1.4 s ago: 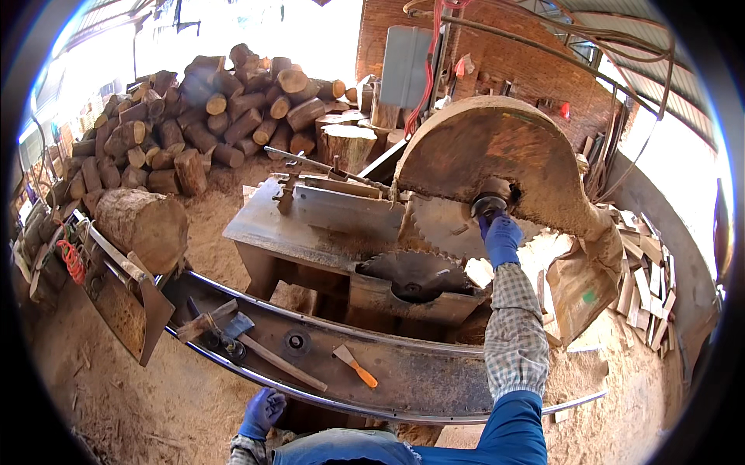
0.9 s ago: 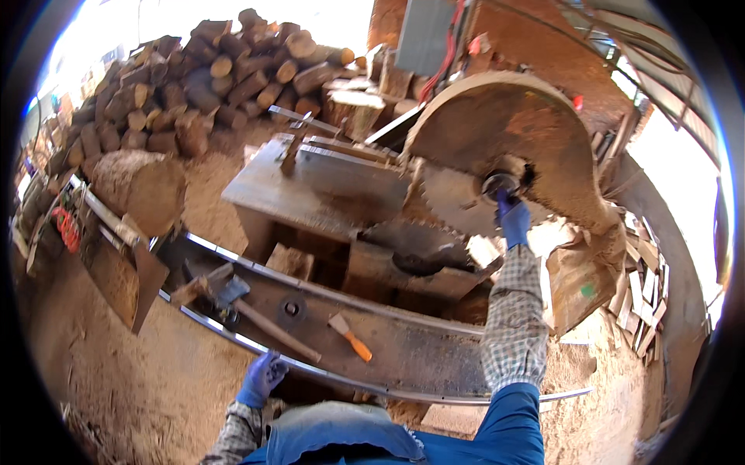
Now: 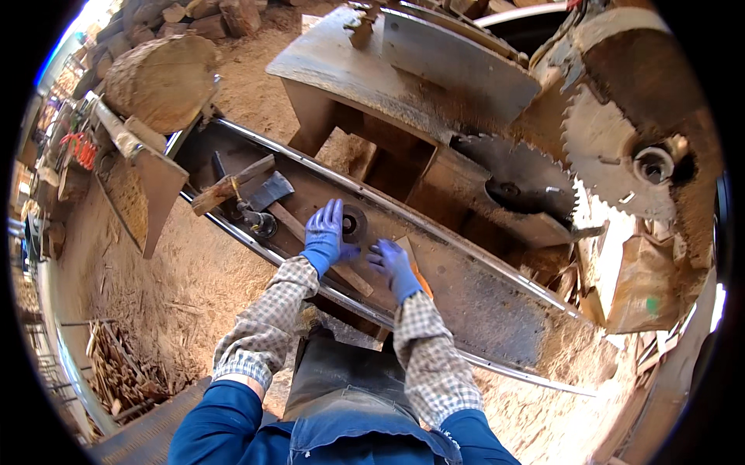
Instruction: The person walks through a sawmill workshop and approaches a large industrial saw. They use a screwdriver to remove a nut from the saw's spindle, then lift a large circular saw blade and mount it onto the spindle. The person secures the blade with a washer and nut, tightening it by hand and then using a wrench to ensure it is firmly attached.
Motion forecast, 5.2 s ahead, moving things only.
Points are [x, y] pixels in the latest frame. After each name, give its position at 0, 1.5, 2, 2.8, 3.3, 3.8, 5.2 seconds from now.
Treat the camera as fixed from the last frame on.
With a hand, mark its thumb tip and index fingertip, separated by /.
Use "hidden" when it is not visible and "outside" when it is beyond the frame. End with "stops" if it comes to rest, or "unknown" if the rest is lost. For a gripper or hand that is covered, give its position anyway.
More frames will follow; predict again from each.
round steel flange washer: [352, 223] [494, 212] [507, 199] [508, 193] [514, 193] stops
dark steel hex nut: [348, 223] [508, 228] [515, 215] [511, 210] [509, 210] [509, 210] [519, 204]
left hand: [355, 244]/[338, 199] [501, 217]/[493, 206] [514, 199]/[504, 197] [506, 195]/[500, 198] [513, 191]/[507, 199] [440, 205]/[434, 189] [416, 200]/[405, 190]
right hand: [380, 241]/[375, 241] [499, 222]/[494, 212] [502, 210]/[497, 205] [500, 215]/[494, 206] [503, 213]/[491, 209] [507, 208]/[496, 203] [513, 213]/[507, 206]

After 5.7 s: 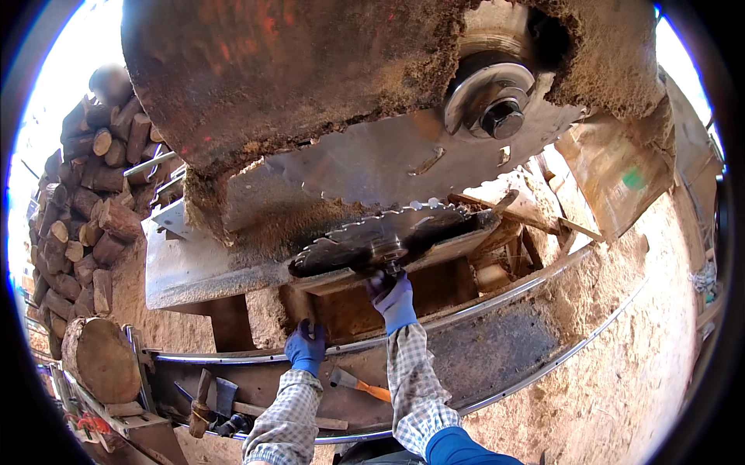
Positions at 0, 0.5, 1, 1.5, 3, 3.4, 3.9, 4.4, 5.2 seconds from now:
right hand: [398, 267]/[385, 264] [402, 262]/[399, 259] [403, 264]/[396, 262] [406, 261]/[389, 265] [383, 263]/[388, 264] [376, 267]/[385, 271] [394, 259]/[383, 266] [389, 266]/[377, 268] [397, 256]/[392, 255]

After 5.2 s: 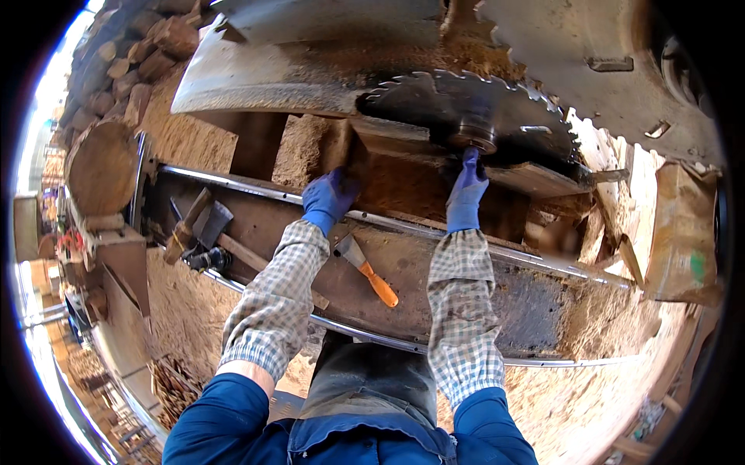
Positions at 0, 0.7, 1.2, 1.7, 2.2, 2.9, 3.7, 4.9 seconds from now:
wooden club mallet: [186, 228] [186, 228] [186, 228] [158, 195] [260, 306] [368, 339] [456, 357] [597, 271]
dark steel ring wrench: [178, 216] [178, 216] [178, 216] [178, 216] [178, 216] [185, 219] [384, 408] [496, 268]
left hand: [356, 181]/[343, 169] [268, 315]/[260, 305] [201, 263]/[178, 254] [174, 220]/[173, 216] [228, 310]/[229, 284] [192, 222]/[191, 221] [351, 428]/[363, 412] [426, 223]/[442, 228]
right hand: [475, 149]/[468, 147] [347, 262]/[342, 238] [256, 263]/[251, 248] [243, 264]/[240, 246] [284, 316]/[288, 295] [349, 374]/[366, 364] [429, 378]/[419, 351] [565, 299]/[568, 279]

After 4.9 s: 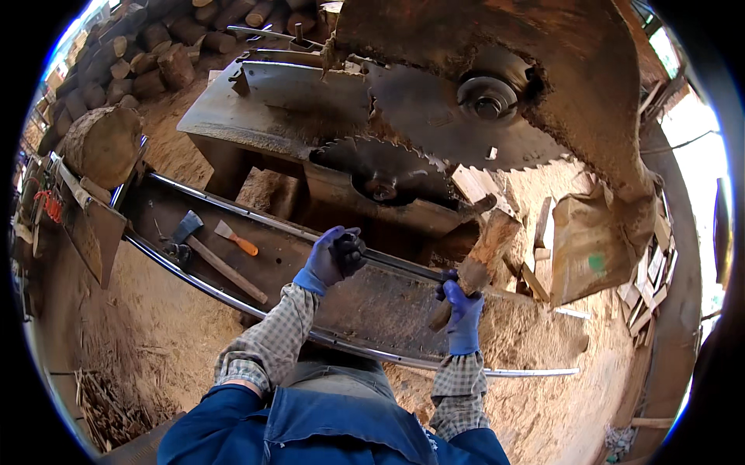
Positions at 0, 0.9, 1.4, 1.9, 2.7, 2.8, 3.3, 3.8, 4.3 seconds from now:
wooden club mallet: [477, 265] [350, 187] [430, 294] [413, 205] [438, 336] [436, 331] [426, 330] [428, 328] [464, 305]
dark steel ring wrench: [393, 263] [415, 207] [421, 190] [377, 171] [446, 208] [451, 210] [407, 213] [401, 186] [409, 179]
dark steel hex nut: [380, 192] [390, 201] [395, 206] [388, 201] [375, 190] [375, 190] [375, 190] [377, 188] [384, 191]
left hand: [344, 228]/[355, 233] [371, 193]/[385, 196] [387, 193]/[395, 198] [379, 186]/[390, 192] [408, 197]/[418, 207] [410, 195]/[421, 203] [378, 203]/[384, 205] [374, 192]/[386, 195] [376, 188]/[390, 193]
right hand: [450, 283]/[454, 273] [387, 212]/[394, 172] [407, 309]/[414, 309] [391, 249]/[408, 239] [418, 354]/[419, 353] [418, 349]/[418, 347] [413, 346]/[412, 347] [421, 339]/[413, 341] [453, 292]/[447, 292]

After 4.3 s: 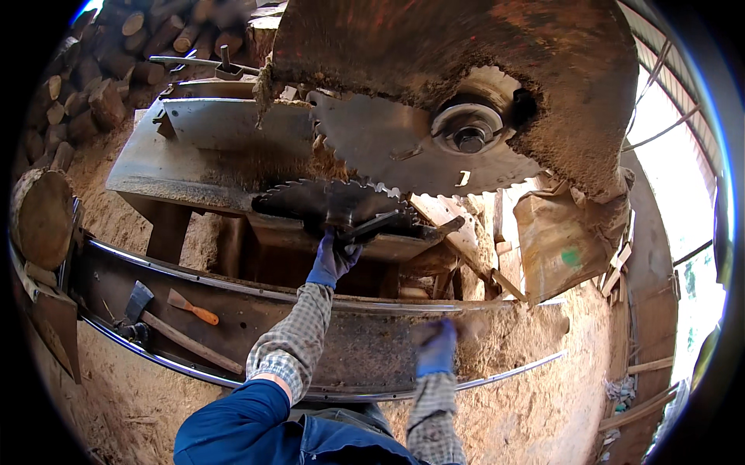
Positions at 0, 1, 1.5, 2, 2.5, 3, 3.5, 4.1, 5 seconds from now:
wooden club mallet: [445, 331] [341, 277] [360, 319] [363, 262] [449, 361] [450, 354] [511, 265] [545, 254] [556, 255]
dark steel ring wrench: [370, 226] [289, 225] [366, 224] [333, 214] [427, 234] [529, 125] [525, 73] [527, 76] [510, 159]
large steel hex nut: [469, 138] [469, 138] [469, 138] [469, 138] [469, 138] [469, 138] [461, 128] [475, 137] [459, 127]
left hand: [327, 226]/[343, 229] [324, 238]/[341, 235] [328, 234]/[334, 227] [326, 229]/[342, 226] [366, 226]/[375, 240] [462, 117]/[475, 127] [448, 109]/[476, 117] [447, 112]/[472, 129] [486, 116]/[488, 133]
right hand: [431, 322]/[424, 322] [328, 321]/[330, 313] [346, 355]/[362, 338] [354, 313]/[373, 293] [421, 390]/[429, 381] [431, 373]/[429, 370] [473, 342]/[494, 328] [543, 234]/[531, 232] [544, 294]/[557, 282]

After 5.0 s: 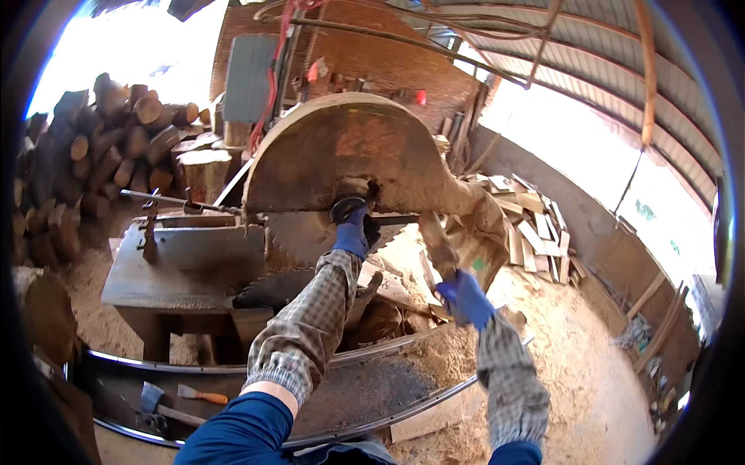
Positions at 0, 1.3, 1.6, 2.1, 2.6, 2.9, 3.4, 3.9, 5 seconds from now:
wooden club mallet: [441, 258] [426, 255] [402, 200] [445, 263] [426, 267] [220, 294] [485, 292] [406, 209] [403, 190]
dark steel ring wrench: [393, 220] [409, 203] [420, 183] [388, 189] [401, 177] [399, 176] [398, 180] [378, 178] [370, 196]
left hand: [370, 201]/[375, 211] [355, 208]/[367, 219] [351, 203]/[366, 209] [346, 211]/[359, 212] [350, 205]/[372, 212] [347, 204]/[360, 221] [346, 202]/[362, 215] [345, 205]/[359, 212] [354, 202]/[363, 213]
right hand: [446, 283]/[453, 274] [416, 276]/[412, 275] [394, 242]/[395, 238] [425, 295]/[427, 289] [407, 303]/[414, 295] [315, 270]/[309, 242] [480, 303]/[476, 306] [413, 253]/[412, 252] [425, 232]/[433, 210]

